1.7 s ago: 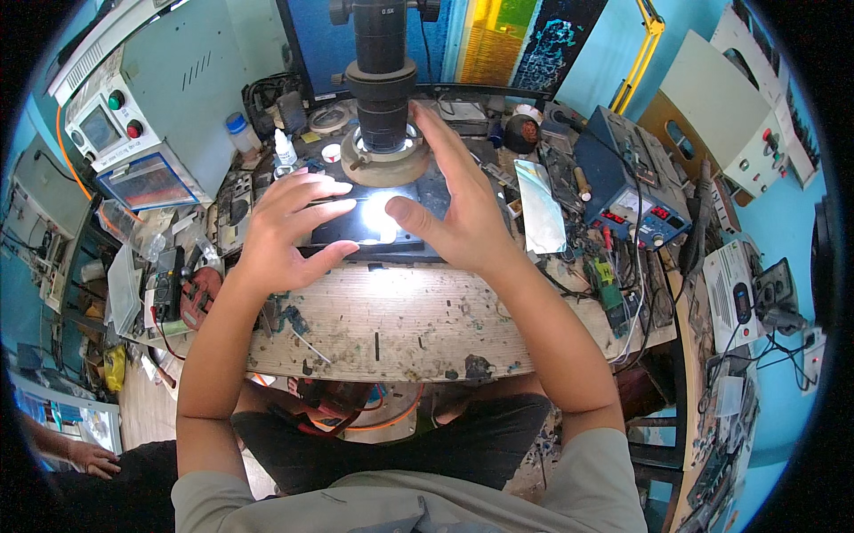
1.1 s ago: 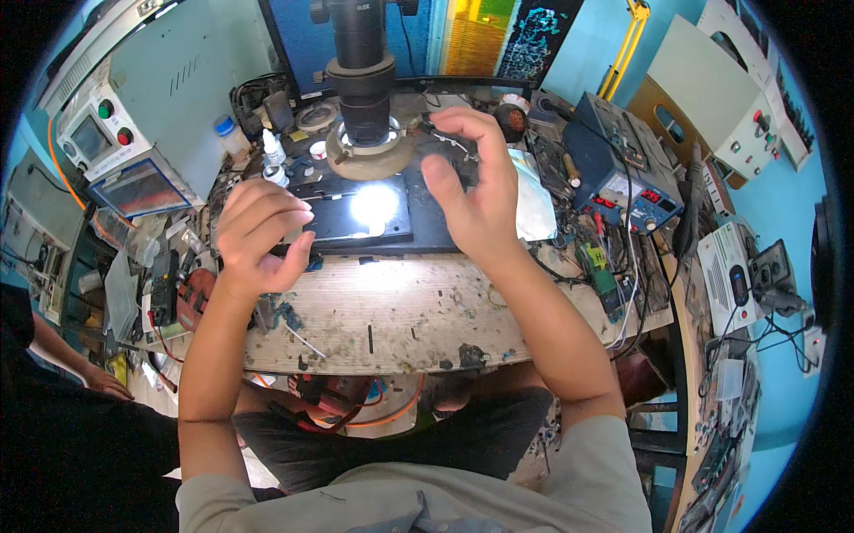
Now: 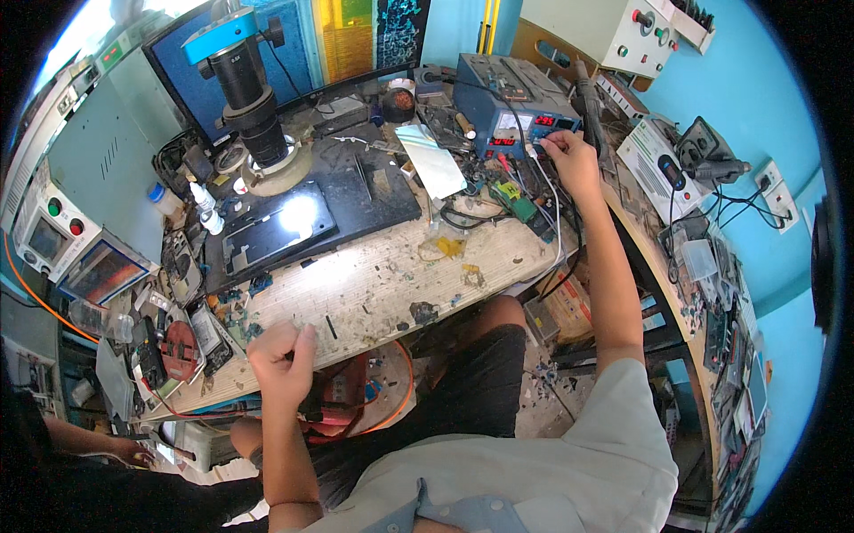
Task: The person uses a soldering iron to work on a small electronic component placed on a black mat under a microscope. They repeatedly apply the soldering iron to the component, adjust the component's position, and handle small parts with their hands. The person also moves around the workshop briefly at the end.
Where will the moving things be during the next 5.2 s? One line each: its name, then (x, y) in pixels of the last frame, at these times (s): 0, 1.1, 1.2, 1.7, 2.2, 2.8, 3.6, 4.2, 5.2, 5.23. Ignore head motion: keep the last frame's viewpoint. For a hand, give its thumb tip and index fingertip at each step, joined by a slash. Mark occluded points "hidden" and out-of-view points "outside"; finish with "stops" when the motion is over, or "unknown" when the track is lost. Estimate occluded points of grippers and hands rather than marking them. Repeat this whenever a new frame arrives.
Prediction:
small white and yellow box: hidden hidden hidden hidden hidden (337, 150) (320, 173) stops
left hand: (308, 327)/(290, 352) (322, 323)/(310, 350) (322, 323)/(306, 350) (323, 322)/(311, 350) (330, 320)/(320, 345) (330, 322)/(321, 349) (321, 324)/(306, 351) (313, 328)/(299, 354) (320, 332)/(309, 358) (320, 331)/(309, 357)
right hand: (543, 140)/(551, 140) (504, 154)/(505, 157) (479, 175)/(479, 175) (423, 163)/(420, 157) (434, 176)/(421, 159) (355, 140)/(359, 125) (455, 89)/(453, 95) (461, 223)/(461, 207) (450, 253)/(460, 219) (449, 251)/(459, 218)

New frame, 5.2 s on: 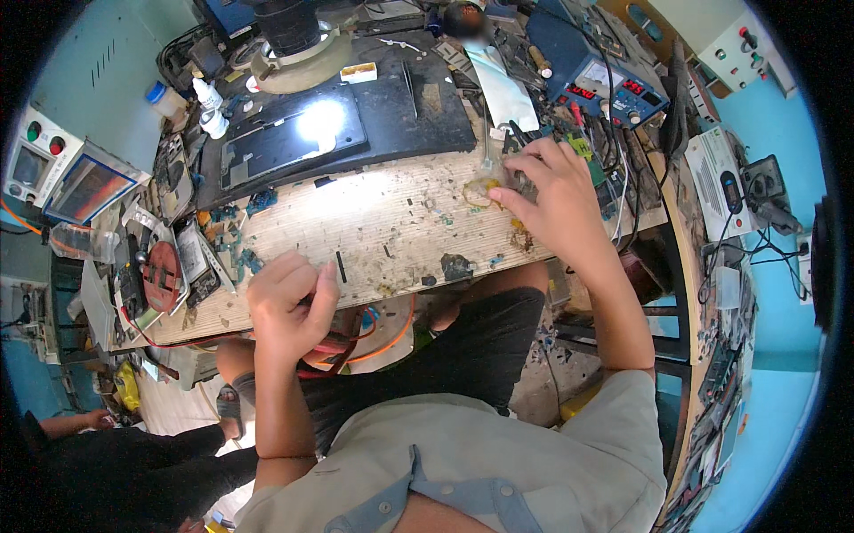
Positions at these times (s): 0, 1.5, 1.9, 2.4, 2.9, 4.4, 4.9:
small clear bag with yellow contents: (486, 184) (486, 184) (501, 188) (516, 167) (515, 157) hidden (566, 190)
left hand: (327, 266)/(309, 296) (463, 209)/(450, 203) (484, 202)/(470, 172) (503, 151)/(490, 139) (491, 137)/(481, 134) (267, 375)/(235, 360) (274, 361)/(224, 354)
right hand: (497, 196)/(516, 161) (504, 162)/(517, 146) (509, 169)/(518, 157) (523, 137)/(524, 130) (532, 133)/(527, 131) (515, 244)/(518, 239) (513, 283)/(522, 281)

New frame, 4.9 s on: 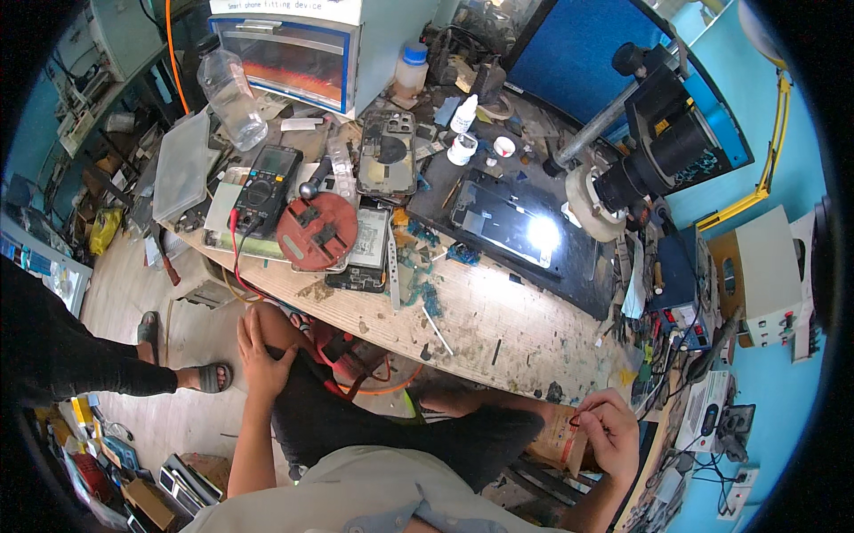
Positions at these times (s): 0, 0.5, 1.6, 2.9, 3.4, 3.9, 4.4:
small thin clear strip: hidden hidden hidden hidden (498, 267) (553, 334) (503, 368)
left hand: (292, 349)/(251, 309) (290, 350)/(251, 308) (294, 354)/(253, 313) (295, 352)/(254, 314) (312, 386)/(307, 367) (480, 352)/(469, 353) (501, 370)/(493, 366)
right hand: (577, 419)/(581, 420) (553, 296)/(556, 281) (498, 142)/(520, 137) (523, 102)/(530, 105) (512, 265)/(509, 255) (547, 345)/(541, 333) (509, 380)/(504, 374)

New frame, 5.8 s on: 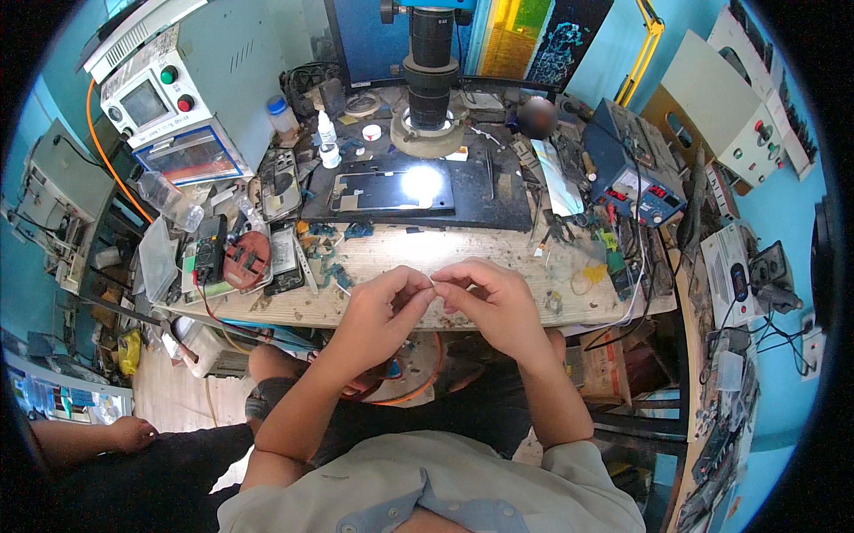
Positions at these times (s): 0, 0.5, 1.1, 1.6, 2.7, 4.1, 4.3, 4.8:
black phone screen assembly: (392, 189) (392, 189) (391, 190) (398, 189) (431, 186) (434, 185) (433, 186) (439, 190)
small thin clear strip: (432, 282) (437, 285) (456, 291) (433, 268) hidden hidden hidden hidden
left hand: (428, 295)/(425, 290) (428, 286)/(417, 278) (385, 218)/(383, 151) (412, 206)/(367, 153) (405, 252)/(414, 198) (418, 218)/(419, 147) (420, 222)/(417, 153) (422, 226)/(419, 153)
right hand: (440, 291)/(441, 283) (443, 297)/(441, 284) (469, 299)/(459, 287) (441, 266)/(433, 257) (451, 224)/(447, 156) (451, 207)/(461, 163) stops

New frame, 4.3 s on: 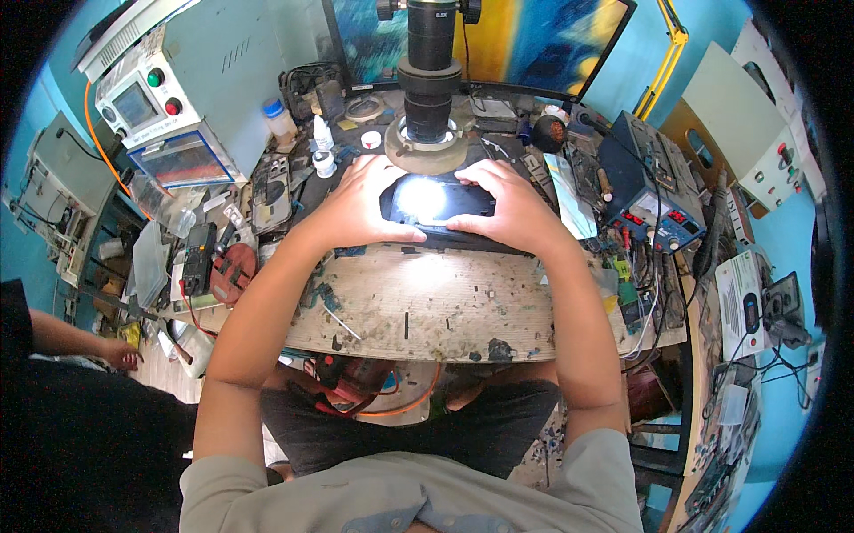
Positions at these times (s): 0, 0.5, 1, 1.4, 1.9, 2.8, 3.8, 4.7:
black phone screen assembly: (435, 201) (441, 205) (441, 205) (442, 205) (443, 205) (459, 208) stops
black soldering iron: (598, 128) (598, 128) (598, 128) (598, 128) (598, 128) (598, 128) (607, 120) (589, 160)
left hand: (418, 240)/(419, 164) (421, 244)/(421, 164) (420, 247)/(422, 166) (418, 245)/(420, 165) (417, 244)/(419, 164) (365, 160)/(370, 157) (441, 230)/(439, 181) (416, 244)/(418, 163)
right hand: (452, 228)/(463, 180) (455, 230)/(465, 182) (455, 230)/(464, 181) (455, 231)/(464, 181) (455, 230)/(464, 180) (537, 247)/(541, 234) (601, 102)/(597, 108) (567, 133)/(562, 128)

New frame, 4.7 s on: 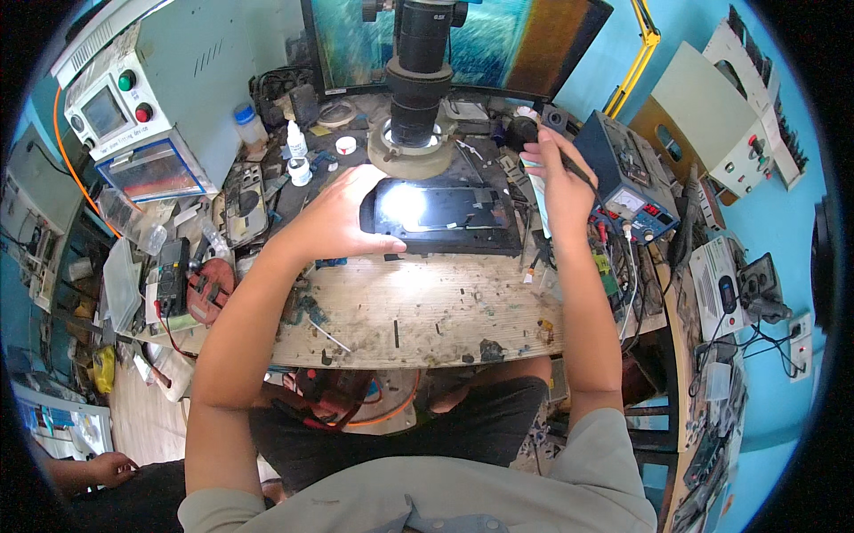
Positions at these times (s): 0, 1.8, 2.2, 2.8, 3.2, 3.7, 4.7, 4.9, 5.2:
black soldering iron: (566, 160) (576, 162) (512, 165) (504, 166) (501, 166) (504, 169) (499, 172) stops
right hand: (544, 134)/(537, 129) (548, 143)/(542, 138) (483, 159)/(481, 153) (475, 159)/(471, 150) (471, 158)/(471, 148) (469, 160)/(469, 150) (465, 166)/(468, 158) stops

